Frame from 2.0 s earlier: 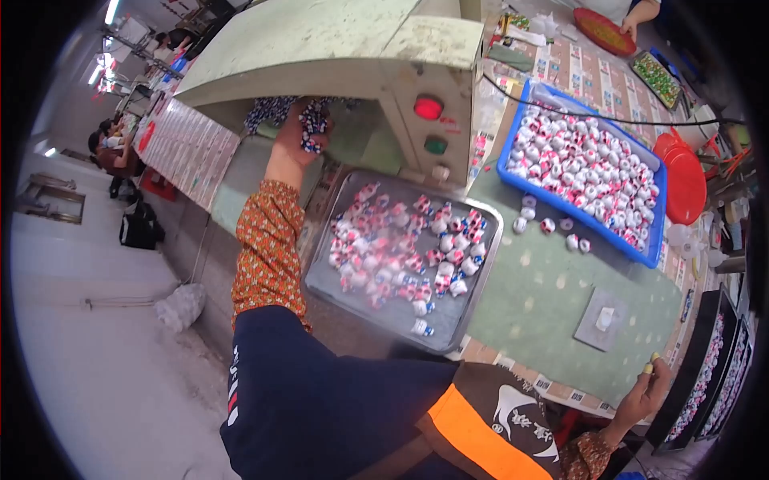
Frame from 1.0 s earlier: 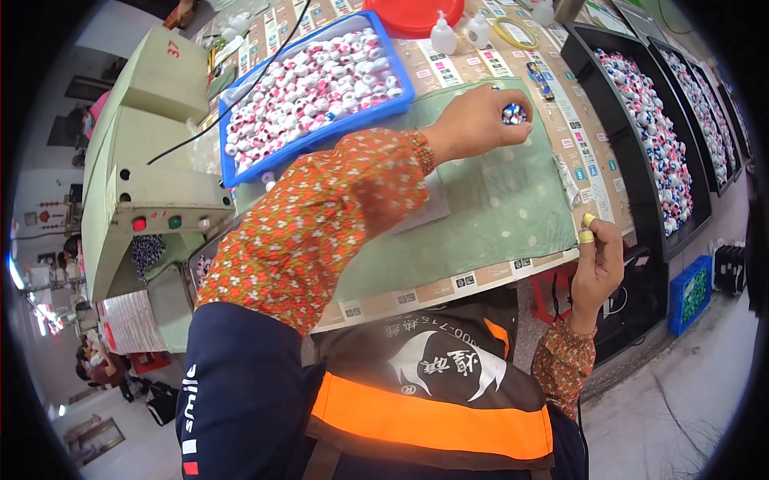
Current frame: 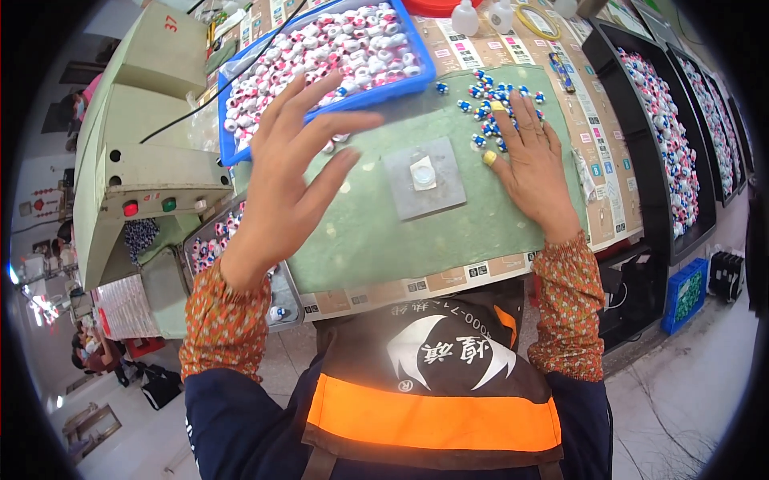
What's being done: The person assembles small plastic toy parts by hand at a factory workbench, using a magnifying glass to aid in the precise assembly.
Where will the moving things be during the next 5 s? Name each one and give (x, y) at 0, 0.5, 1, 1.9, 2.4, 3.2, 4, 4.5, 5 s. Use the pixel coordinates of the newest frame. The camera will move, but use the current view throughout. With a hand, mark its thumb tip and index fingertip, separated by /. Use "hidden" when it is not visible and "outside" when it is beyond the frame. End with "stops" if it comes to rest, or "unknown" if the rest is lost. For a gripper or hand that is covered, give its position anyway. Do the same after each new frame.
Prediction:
white and pink toy head: (327, 146) (327, 146) (327, 146) (328, 171) (329, 187) (380, 225) (379, 227) (384, 231) (378, 236)
small blue toy body: hidden hidden hidden (542, 173) (523, 168) (434, 171) (391, 225) (398, 229) (395, 238)
left hand: (347, 154)/(370, 126) (289, 250)/(299, 232) (285, 246)/(296, 229) (344, 144)/(322, 147) (336, 196)/(341, 175) (368, 223)/(396, 213) (366, 227)/(391, 213) (375, 230)/(395, 223) (371, 234)/(387, 229)
right hand: (494, 156)/(499, 111) (554, 162)/(552, 136) (545, 163)/(546, 154) (548, 180)/(549, 165) (527, 176)/(528, 165) (449, 174)/(440, 164) (397, 230)/(401, 225) (401, 236)/(405, 226) (398, 243)/(403, 239)

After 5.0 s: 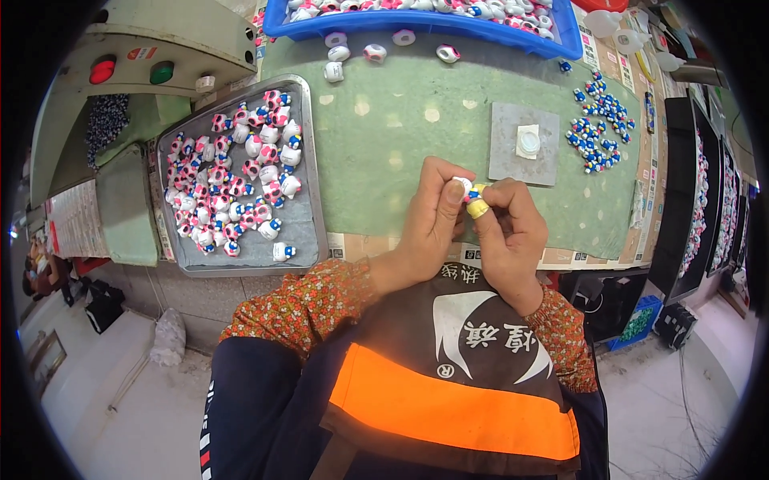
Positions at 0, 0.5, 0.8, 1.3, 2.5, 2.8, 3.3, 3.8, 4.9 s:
white and pink toy head: (461, 188) (398, 161) (236, 163) hidden hidden hidden hidden hidden hidden
white and pink toy head: (375, 53) (375, 53) (375, 53) (375, 53) (445, 180) (453, 172) (458, 178) (462, 188) (352, 158)
small blue toy body: (473, 196) (406, 164) (247, 163) hidden hidden hidden hidden hidden hidden
small blue toy body: hidden hidden hidden (591, 165) (530, 141) (534, 141) (474, 184) (473, 188) (366, 162)
left hand: (456, 184)/(467, 182) (375, 143)/(401, 152) (227, 154)/(237, 155) (305, 98)/(306, 91) (437, 170)/(461, 168) (446, 162)/(471, 162) (441, 164)/(463, 170) (453, 175)/(467, 182) (330, 138)/(360, 150)
right hand: (475, 203)/(484, 200) (579, 174)/(581, 173) (591, 161)/(597, 169) (593, 175)/(598, 161) (544, 151)/(544, 138) (547, 152)/(547, 140) (484, 194)/(488, 179) (478, 196)/(484, 190) (573, 166)/(575, 156)

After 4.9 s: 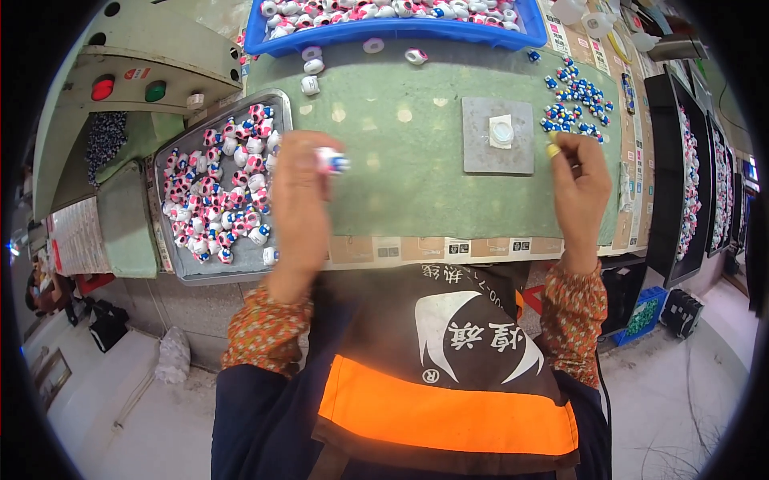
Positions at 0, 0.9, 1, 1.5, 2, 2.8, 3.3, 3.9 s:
white and pink toy head: (416, 55) (416, 55) (420, 59) (421, 97) (426, 165) (432, 167) (434, 175) (438, 189)
small blue toy body: hidden hidden hidden (548, 169) (526, 139) (503, 129) (452, 175) (450, 190)
left hand: (304, 143)/(335, 154) (409, 62)/(396, 59) (419, 60)/(405, 56) (430, 101)/(421, 90) (422, 160)/(446, 158) (421, 164)/(445, 159) (418, 164)/(446, 165) (423, 173)/(445, 181)
right hand: (552, 152)/(552, 142) (564, 161)/(564, 146) (561, 172)/(561, 158) (558, 180)/(556, 162) (535, 147)/(535, 141) (519, 137)/(518, 128) (461, 185)/(463, 178) (457, 197)/(458, 193)

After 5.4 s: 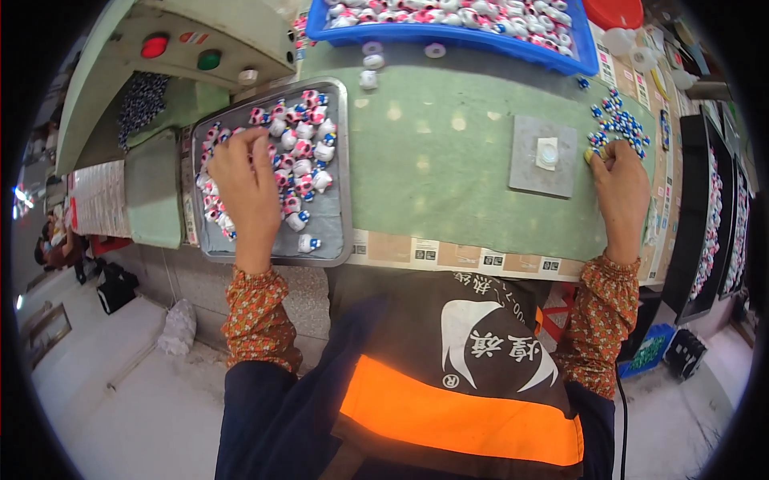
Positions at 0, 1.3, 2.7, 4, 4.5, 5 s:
white and pink toy head: (368, 79) (450, 168) (475, 190) (471, 203) (464, 195) hidden
small blue toy body: hidden (590, 179) (550, 153) (478, 209) (474, 200) hidden
left hand: (263, 138)/(265, 135) (448, 169)/(465, 151) (466, 176)/(498, 180) (457, 196)/(479, 198) (445, 176)/(468, 187) (254, 152)/(259, 146)
right hand: (596, 155)/(608, 155) (592, 187)/(597, 174) (564, 161)/(562, 149) (478, 216)/(487, 215) (510, 204)/(519, 201) (605, 165)/(612, 175)

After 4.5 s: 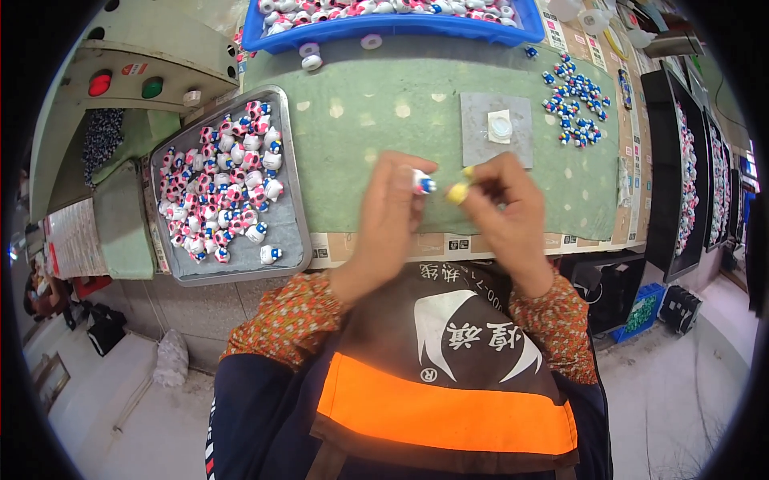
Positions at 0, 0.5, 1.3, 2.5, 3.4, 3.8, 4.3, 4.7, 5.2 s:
white and pink toy head: (311, 62) (311, 62) (325, 61) (428, 167) (435, 182) (447, 186) (449, 189) (373, 156) hidden
small blue toy body: hidden hidden (560, 143) (465, 167) (445, 188) (459, 193) (461, 197) (383, 162) hidden
left hand: (395, 164)/(422, 173) (207, 169)/(213, 163) (325, 65)/(315, 55) (408, 150)/(445, 160) (422, 174)/(438, 175) (437, 187)/(452, 173) (445, 195)/(458, 174) (354, 148)/(388, 151) (209, 162)/(211, 155)
right hand: (469, 184)/(478, 180) (568, 133)/(577, 142) (560, 151)/(564, 141) (477, 176)/(477, 162) (449, 200)/(456, 190) (461, 211)/(471, 188) (466, 206)/(472, 193) (510, 174)/(514, 161) (577, 135)/(572, 118)

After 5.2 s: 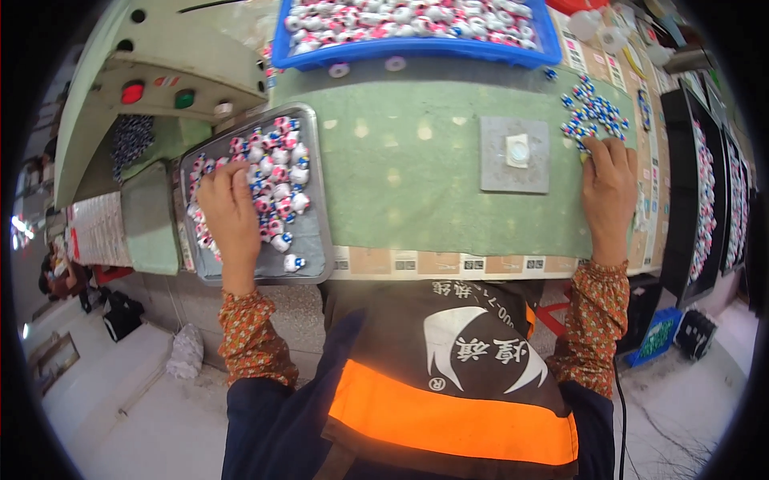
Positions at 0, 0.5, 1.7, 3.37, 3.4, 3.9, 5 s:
white and pink toy head: (395, 64) (400, 62) (401, 84) (461, 188) (459, 186) (458, 192) (453, 196)
small blue toy body: hidden (582, 165) (571, 175) (530, 150) (529, 151) (475, 196) (467, 194)
left hand: (240, 172)/(242, 165) (396, 73)/(391, 66) (404, 84)/(390, 72) (450, 178)/(479, 180) (447, 176)/(478, 178) (440, 179)/(470, 183) (425, 178)/(446, 194)
right hand: (594, 159)/(589, 141) (586, 174)/(585, 159) (573, 185)/(579, 172) (540, 157)/(540, 144) (538, 160)/(537, 147) (481, 205)/(484, 187) (474, 204)/(482, 192)

